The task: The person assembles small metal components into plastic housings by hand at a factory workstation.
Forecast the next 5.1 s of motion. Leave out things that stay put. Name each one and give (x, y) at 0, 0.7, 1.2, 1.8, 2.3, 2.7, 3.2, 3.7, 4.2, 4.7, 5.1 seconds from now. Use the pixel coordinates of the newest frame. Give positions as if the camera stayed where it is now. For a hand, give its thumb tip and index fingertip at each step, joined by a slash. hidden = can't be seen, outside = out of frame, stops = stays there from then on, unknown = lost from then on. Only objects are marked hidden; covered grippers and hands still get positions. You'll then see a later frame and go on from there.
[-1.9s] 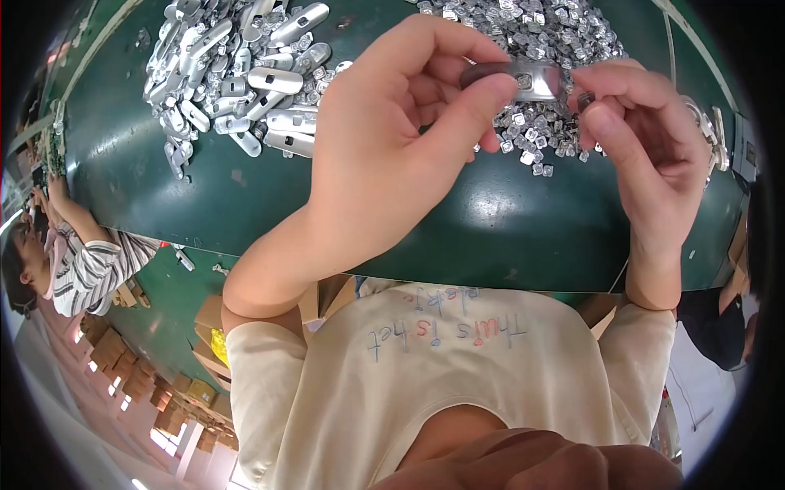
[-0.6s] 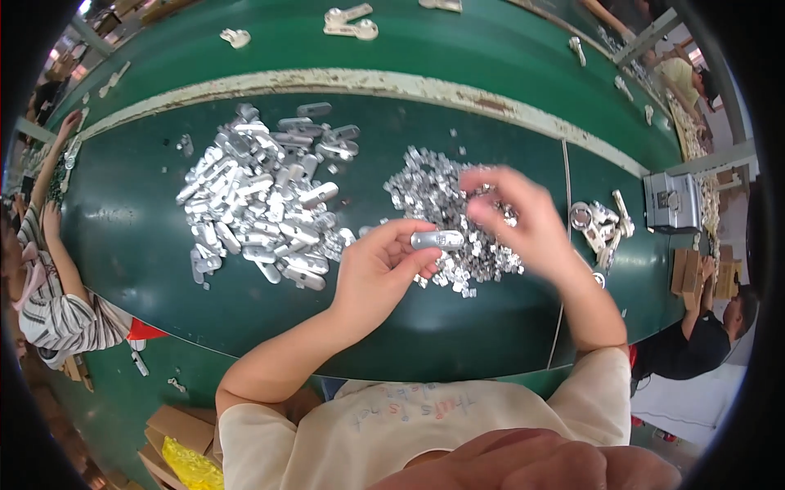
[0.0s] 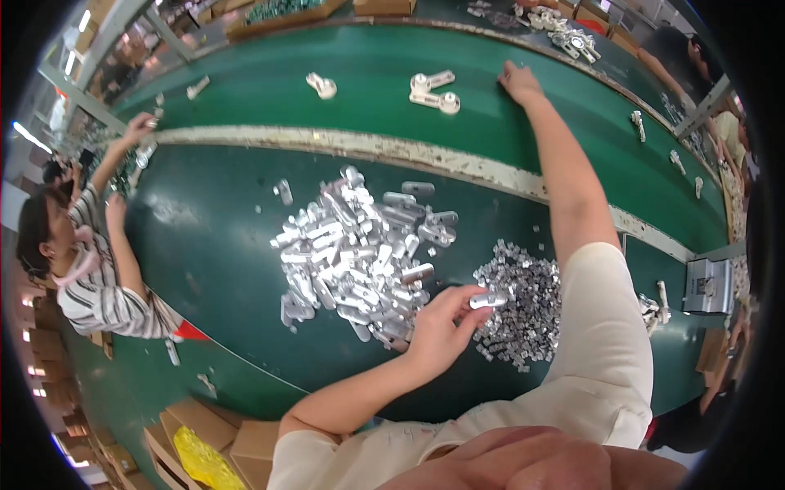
silver oval cover plate: (488, 299) (521, 334) hidden hidden hidden hidden hidden hidden hidden hidden hidden
cream plastic housing with wires: (539, 118) (598, 315) (549, 372) (549, 360) (537, 354) hidden hidden hidden hidden hidden hidden
silver oval cover plate: hidden hidden hidden hidden hidden hidden (426, 278) (453, 303) (512, 321) (522, 334) (523, 325)
left hand: (482, 311)/(482, 292) (509, 349)/(518, 319) (522, 379)/(533, 348) (534, 360)/(539, 332) (505, 336)/(515, 328) (445, 289)/(440, 268) (421, 281)/(419, 275) (444, 313)/(453, 292) (502, 336)/(502, 306) (510, 347)/(515, 321) (514, 339)/(516, 314)
right hand: (497, 77)/(502, 68) (613, 338)/(612, 308) (549, 386)/(567, 357) (550, 369)/(567, 346) (535, 355)/(555, 343) (577, 160)/(577, 167) (477, 261)/(479, 251) (498, 289)/(490, 272) (549, 330)/(541, 309) (548, 341)/(547, 331) (535, 330)/(536, 313)

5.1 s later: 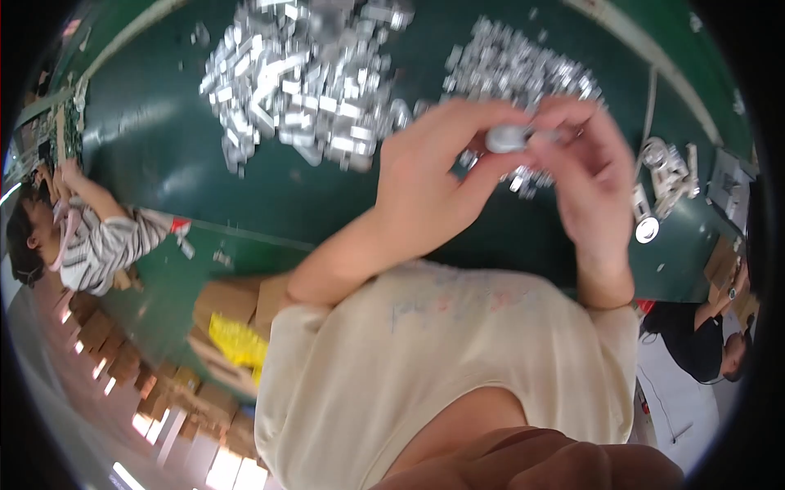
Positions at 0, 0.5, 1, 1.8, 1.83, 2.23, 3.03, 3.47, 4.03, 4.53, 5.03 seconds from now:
silver oval cover plate: (521, 137) (475, 101) (482, 110) (482, 112) (492, 114) hidden hidden hidden hidden hidden hidden
cream plastic housing with wires: hidden hidden outside (588, 58) (590, 90) (554, 164) (551, 165) (535, 143) hidden hidden hidden
silver oval cover plate: (435, 117) (435, 117) (435, 117) (435, 117) (435, 117) (435, 117) (435, 117) (442, 119) (451, 122) (387, 117) (459, 141)
left hand: (509, 156)/(510, 119) (474, 119)/(469, 87) (474, 124)/(473, 94) (479, 131)/(471, 89) (487, 135)/(480, 92) (521, 177)/(524, 133) (499, 152)/(508, 127) (488, 137)/(483, 107) (437, 123)/(442, 105) (387, 124)/(379, 98) (450, 150)/(451, 118)
right hand: (540, 148)/(541, 122) outside unknown

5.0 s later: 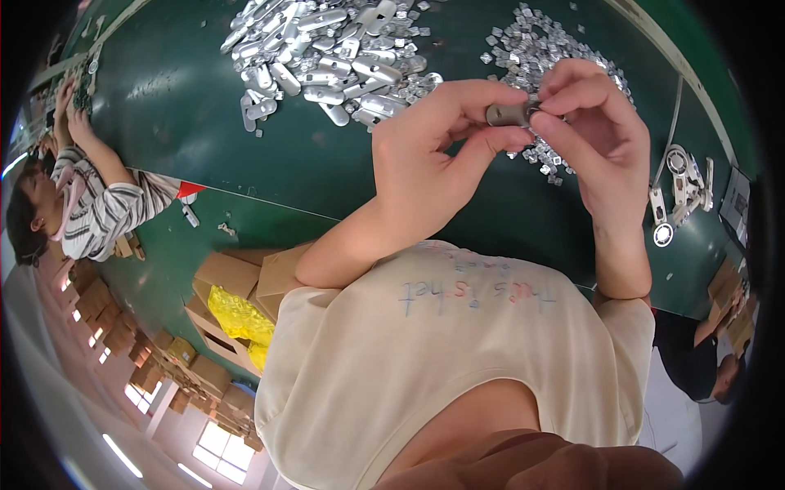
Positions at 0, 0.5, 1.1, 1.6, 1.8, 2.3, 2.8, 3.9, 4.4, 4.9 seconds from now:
silver oval cover plate: (513, 114) (509, 77) (500, 73) (524, 96) (560, 116) hidden hidden hidden hidden hidden
cream plastic housing with wires: hidden hidden hidden (676, 16) (629, 140) (595, 163) (595, 163) hidden hidden hidden
left hand: (498, 123)/(503, 90) (501, 91)/(501, 62) (492, 85)/(488, 61) (507, 113)/(509, 79) (546, 134)/(555, 93) (555, 168)/(570, 122) (571, 161)/(575, 120) (395, 122)/(397, 102) (452, 98)/(466, 97) (469, 107)/(487, 103)
right hand: (542, 130)/(553, 102) (574, 3)/outside unknown

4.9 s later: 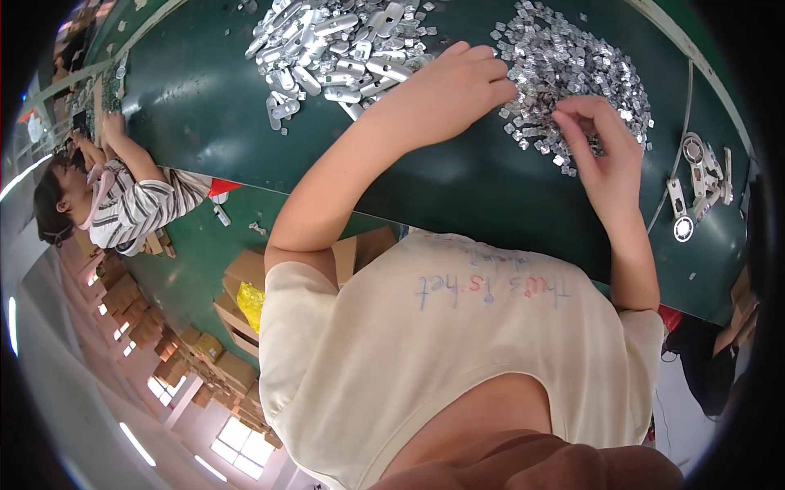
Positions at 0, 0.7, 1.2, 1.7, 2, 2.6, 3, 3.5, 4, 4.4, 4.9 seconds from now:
silver oval cover plate: hidden (508, 58) (544, 80) (590, 113) (581, 109) (596, 134) (572, 109) (537, 76) (562, 73) hidden hidden
small square silver button: hidden (589, 100) (609, 112) (619, 140) (607, 114) hidden hidden hidden hidden hidden hidden
cream plastic housing with wires: hidden hidden hidden hidden hidden hidden hidden hidden (669, 34) (604, 128) (615, 141)
left hand: (480, 103)/(497, 98) (493, 65)/(502, 54) (517, 84)/(542, 81) (571, 118)/(578, 91) (567, 114)/(569, 90) (585, 142)/(592, 115) (562, 123)/(568, 92) (534, 92)/(534, 65) (537, 88)/(541, 53) (563, 133)/(576, 91) (582, 149)/(595, 101)
right hand: (561, 118)/(564, 108) (601, 116)/(593, 99) (612, 124)/(614, 105) (618, 156)/(625, 135) (611, 128)/(619, 112) (612, 151)/(619, 128) (595, 125)/(593, 95) unknown

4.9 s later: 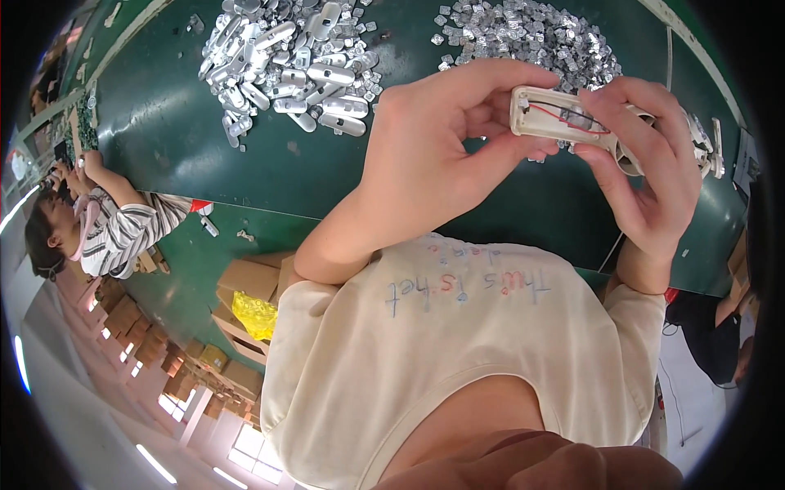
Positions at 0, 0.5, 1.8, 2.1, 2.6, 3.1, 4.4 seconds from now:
silver oval cover plate: hidden hidden (402, 76) (391, 50) (402, 60) (489, 103) (477, 71)
small square silver button: hidden hidden hidden hidden (485, 63) (509, 109) hidden
left hand: (533, 136)/(543, 78) (528, 107)/(528, 79) (393, 78)/(397, 66) (390, 70)/(382, 54) (403, 69)/(386, 32) (482, 118)/(468, 70) (472, 85)/(462, 59)
right hand: (582, 150)/(593, 99) (566, 143)/(582, 90) outside (458, 64)/(451, 54) (503, 67)/(481, 49) (546, 130)/(543, 111) unknown

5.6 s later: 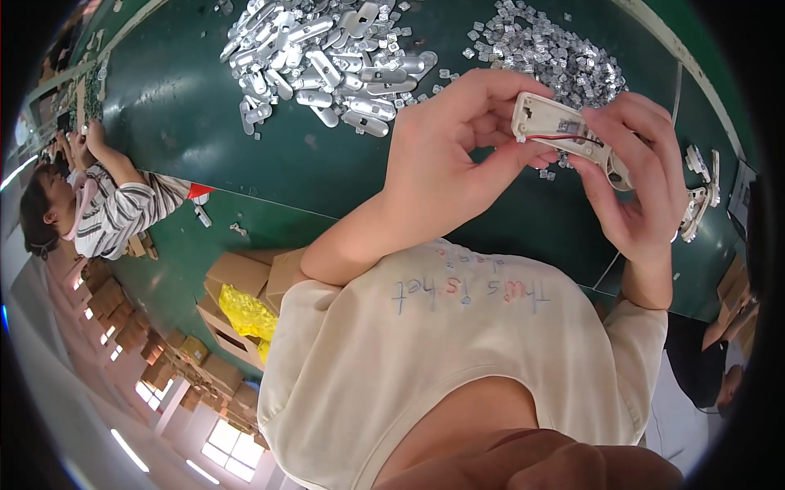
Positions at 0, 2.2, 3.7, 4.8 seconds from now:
silver oval cover plate: hidden (409, 71) (488, 67) (564, 108)
left hand: (534, 141)/(539, 88) (407, 79)/(400, 54) (504, 81)/(502, 45) (551, 133)/(571, 84)

